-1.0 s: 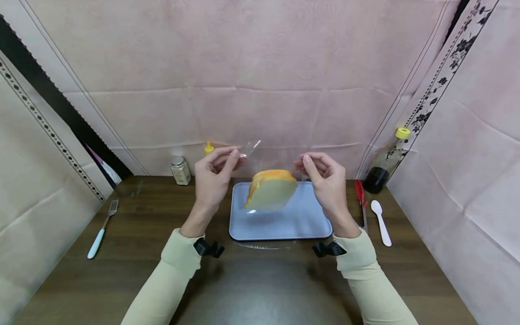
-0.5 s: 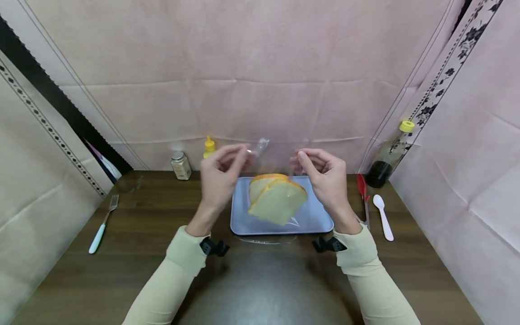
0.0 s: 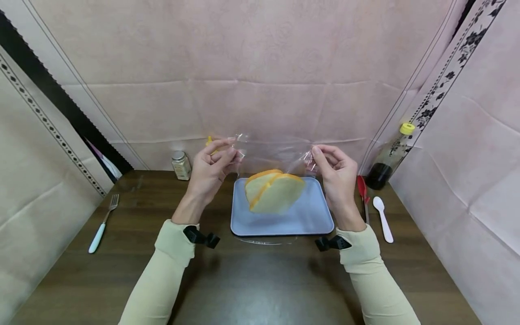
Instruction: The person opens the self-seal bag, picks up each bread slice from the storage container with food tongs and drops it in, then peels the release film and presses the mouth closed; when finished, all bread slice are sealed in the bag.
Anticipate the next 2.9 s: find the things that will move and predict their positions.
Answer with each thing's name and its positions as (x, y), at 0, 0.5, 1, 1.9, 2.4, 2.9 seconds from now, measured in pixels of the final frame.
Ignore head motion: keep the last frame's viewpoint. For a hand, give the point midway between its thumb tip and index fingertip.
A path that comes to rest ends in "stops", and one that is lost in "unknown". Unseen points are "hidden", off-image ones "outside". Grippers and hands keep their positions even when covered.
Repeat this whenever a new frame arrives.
clear self-seal bag with bread slices: (275, 180) (278, 183) (279, 191) (278, 196) (272, 194) hidden
left hand: (233, 146) (235, 153) (233, 156) (233, 162) (233, 163) unknown
right hand: (311, 149) (315, 150) (319, 156) (324, 165) (312, 166) unknown

